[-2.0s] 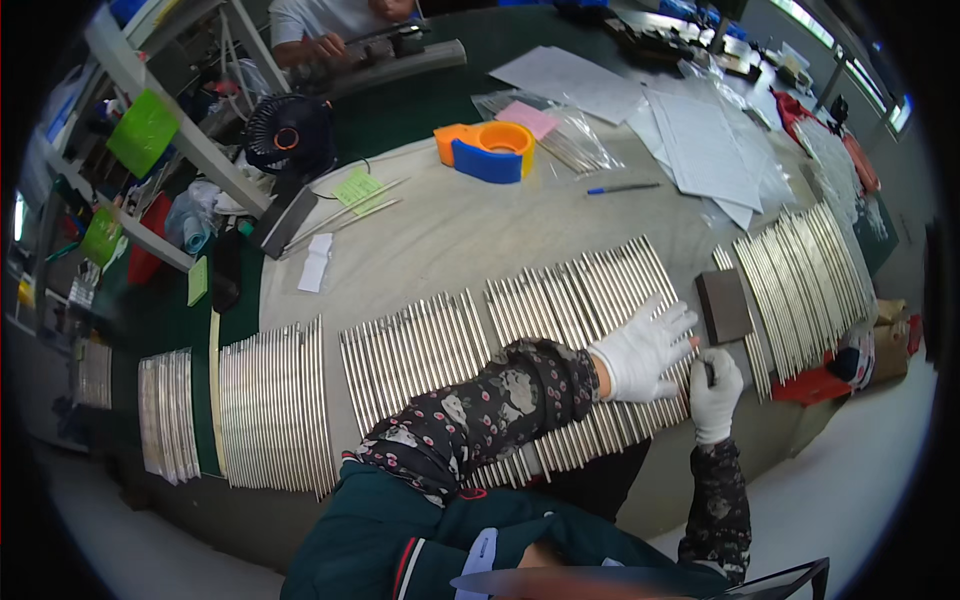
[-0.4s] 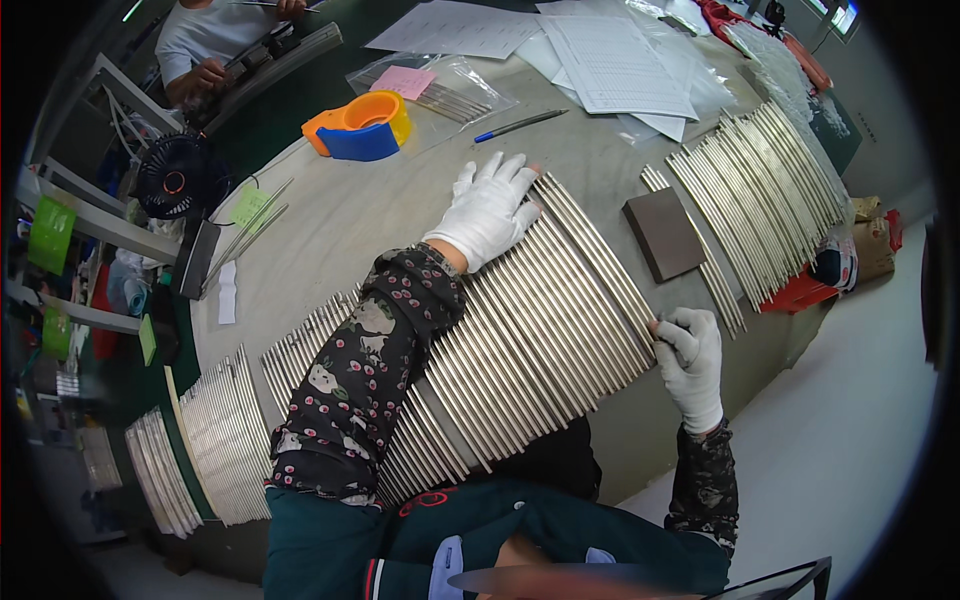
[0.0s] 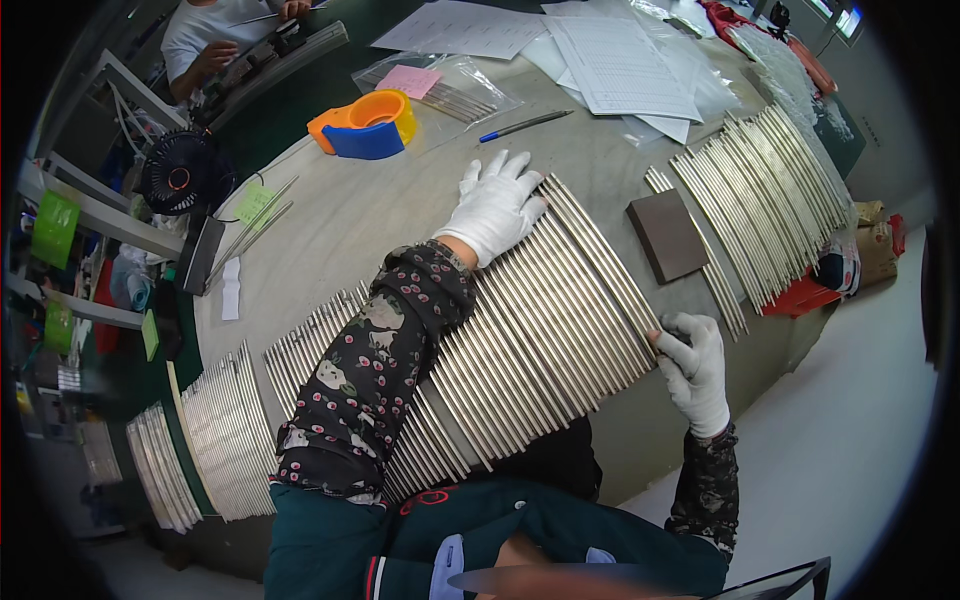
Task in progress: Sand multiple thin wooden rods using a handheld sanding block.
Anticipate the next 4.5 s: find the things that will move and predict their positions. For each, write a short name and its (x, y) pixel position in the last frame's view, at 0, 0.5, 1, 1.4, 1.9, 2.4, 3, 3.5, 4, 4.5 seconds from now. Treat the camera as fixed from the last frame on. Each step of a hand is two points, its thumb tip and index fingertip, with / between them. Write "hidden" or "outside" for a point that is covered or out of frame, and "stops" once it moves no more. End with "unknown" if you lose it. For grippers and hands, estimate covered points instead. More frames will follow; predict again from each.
dark brown sanding block: (667, 235) (667, 235) (667, 235) (667, 235) (667, 235) (663, 235) (596, 246) (601, 245) (589, 229) (585, 221)
left hand: (542, 207)/(537, 178) (550, 203)/(550, 189) (550, 172)/(548, 163) (556, 182)/(550, 171) (536, 172)/(537, 177) (544, 179)/(544, 184) stops
right hand: (664, 357)/(657, 336) (661, 354)/(662, 344) (659, 344)/(654, 331) (660, 348)/(661, 337) (673, 340)/(668, 323) (643, 271)/(688, 213) (595, 281)/(608, 222) (594, 286)/(604, 222) (587, 276)/(596, 211) (586, 264)/(586, 201)

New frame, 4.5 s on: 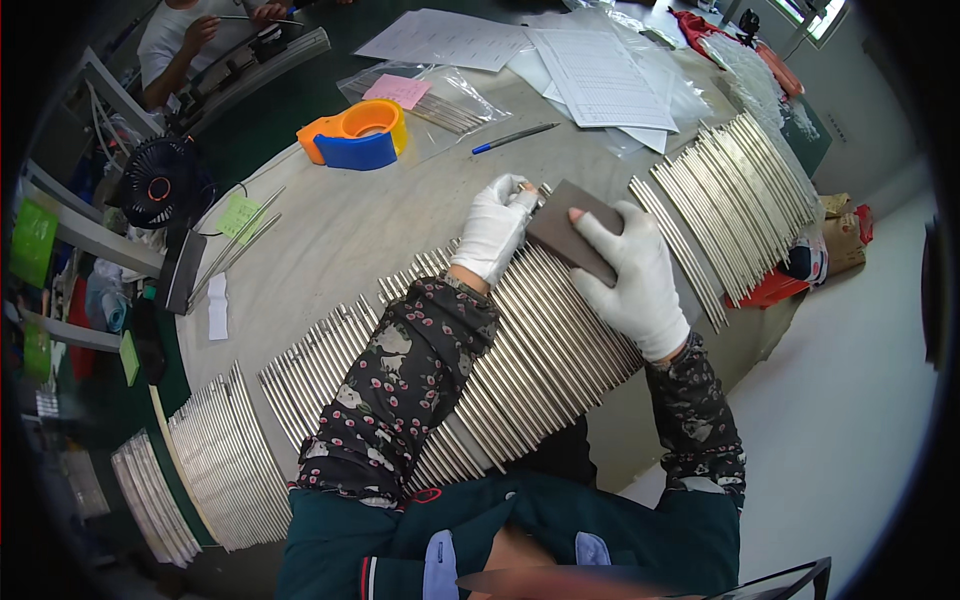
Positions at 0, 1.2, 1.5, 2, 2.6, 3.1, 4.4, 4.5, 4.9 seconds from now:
dark brown sanding block: (578, 232) (590, 251) (678, 228) (680, 238) (680, 238) (680, 238) (673, 229) (637, 255) (593, 289)
left hand: (534, 189)/(533, 190) (527, 186)/(530, 193) (534, 183)/(538, 190) (528, 218)/(522, 177) (530, 230)/(544, 187) (532, 245)/(548, 197) (553, 236)/(518, 175) (567, 232)/(543, 171) (574, 244)/(564, 195)
right hand: (578, 272)/(579, 214) (591, 293)/(591, 237) (672, 252)/(692, 212) (600, 354)/(617, 293) (590, 376)/(617, 306) (590, 377)/(615, 311) (655, 248)/(681, 214) (624, 281)/(643, 232) (590, 324)/(588, 274)

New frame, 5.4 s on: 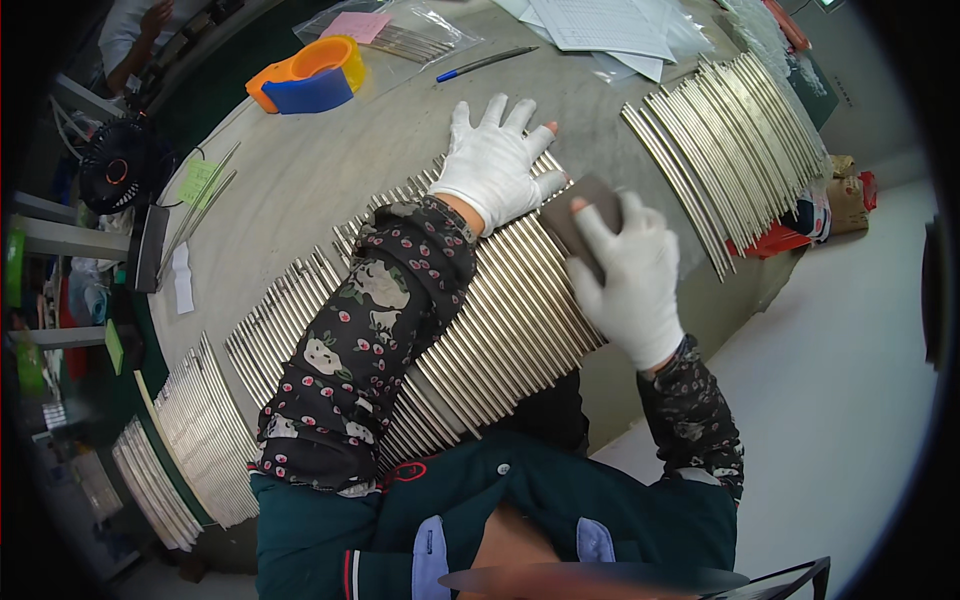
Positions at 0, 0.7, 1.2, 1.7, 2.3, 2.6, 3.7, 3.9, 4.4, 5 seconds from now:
dark brown sanding block: (583, 223) (556, 262) (596, 257) (668, 285) (656, 278) (652, 278) (657, 277) (657, 277) (656, 279) (620, 238)
wide row of thin shiny rods: (498, 289) (494, 292) (501, 291) (511, 275) (505, 272) (505, 272) stops
left hand: (560, 175)/(547, 124) (556, 178)/(545, 126) (562, 175)/(549, 122) (496, 144)/(475, 123) (491, 144)/(473, 132) (497, 143)/(476, 133) (476, 125)/(466, 124) (481, 120)/(471, 121) (513, 129)/(513, 129) (506, 132)/(506, 131)
right hand: (600, 245)/(603, 197) (582, 266)/(583, 215) (591, 296)/(590, 241) (637, 321)/(674, 266) (629, 315)/(656, 262) (628, 314)/(658, 260) (626, 313)/(667, 256) unknown

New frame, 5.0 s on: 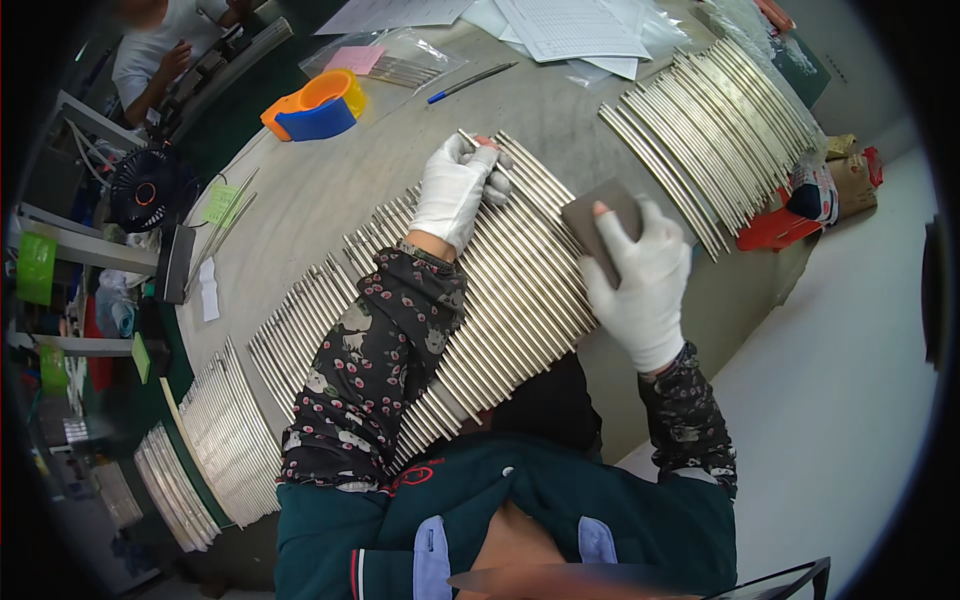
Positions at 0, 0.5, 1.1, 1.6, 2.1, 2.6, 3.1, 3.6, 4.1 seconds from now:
dark brown sanding block: (603, 228) (633, 210) (591, 230) (605, 223) (639, 218) (651, 211) (671, 198) (665, 238) (664, 180)
wide row of thin shiny rods: (498, 277) (498, 277) (498, 277) (498, 277) (498, 277) (498, 277) (503, 272) (497, 272) (484, 255)
left hand: (491, 143)/(492, 143) (492, 143)/(492, 144) (498, 140)/(493, 146) (503, 139)/(492, 149) (507, 138)/(491, 152) (511, 146)/(495, 161) (559, 214)/(558, 164) (541, 277)/(556, 209) (595, 365)/(628, 313)
right hand: (593, 262)/(603, 207) (613, 241)/(625, 192) (586, 264)/(592, 213) (599, 257)/(606, 204) (619, 248)/(627, 197) (640, 236)/(658, 189) (693, 208)/(669, 181) (654, 258)/(660, 226) (696, 188)/(660, 164)

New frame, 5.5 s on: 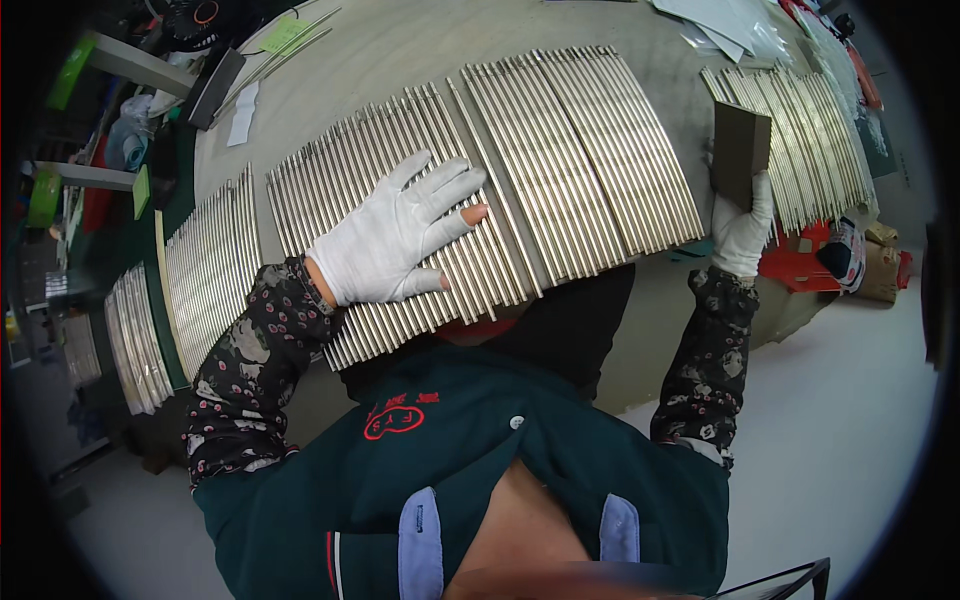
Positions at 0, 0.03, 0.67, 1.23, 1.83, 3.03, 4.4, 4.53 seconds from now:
dark brown sanding block: (739, 151) (739, 152) (732, 151) (730, 155) (740, 163) (743, 156) (457, 97) (419, 110)
wide row of thin shiny rods: (578, 165) (578, 165) (579, 163) (585, 168) (582, 160) (549, 164) (538, 169) (536, 169)
row of thin shiny rods: (382, 222) (382, 223) (392, 233) (396, 230) (371, 229) (354, 234) stops
left hand: (455, 294)/(500, 207) (450, 296)/(496, 210) (478, 119)/(477, 51) (484, 125)/(492, 64) (510, 271)/(543, 181) (512, 346)/(526, 264) (491, 301)/(494, 220) (489, 305)/(492, 222)
right hand: (759, 173)/(742, 138) (759, 172)/(742, 138) (750, 169)/(731, 136) (747, 177)/(731, 144) (757, 187)/(740, 152) (759, 183)/(743, 149) (448, 129)/(454, 84) (421, 140)/(422, 93)

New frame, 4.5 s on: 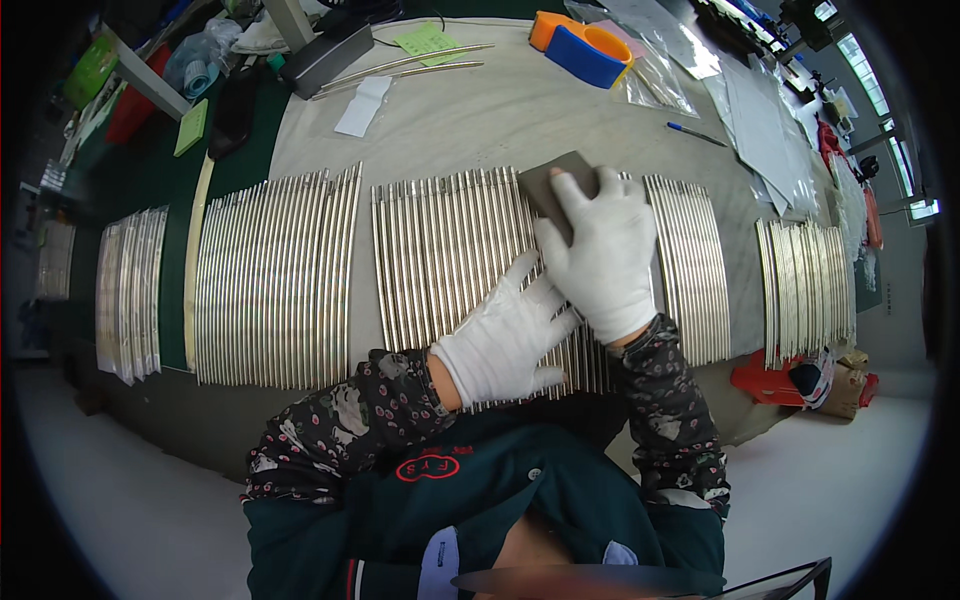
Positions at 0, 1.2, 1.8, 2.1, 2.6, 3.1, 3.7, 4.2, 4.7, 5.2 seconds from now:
dark brown sanding block: (559, 190) (621, 191) (579, 181) (577, 183) (614, 162) (766, 250) (756, 241) (581, 181) (494, 185) (494, 183)
row of thin shiny rods: (462, 282) (464, 291) (463, 293) (462, 294) (471, 292) (477, 288) stops
left hand: (557, 380)/(582, 310) (548, 347)/(562, 273) (551, 356)/(562, 282) (551, 360)/(557, 284) (554, 356)/(561, 280) (575, 344)/(579, 265) (472, 430)/(483, 344) (492, 425)/(488, 338) (501, 426)/(492, 350) (501, 423)/(490, 348)
right hand: (553, 218)/(566, 175) (634, 226)/(639, 165) (600, 193)/(583, 153) (596, 189)/(581, 157) (639, 181)/(625, 133) (770, 266)/(762, 254) (762, 257)/(760, 247) (603, 211)/(596, 146) (521, 198)/(500, 155) (518, 191)/(498, 156)

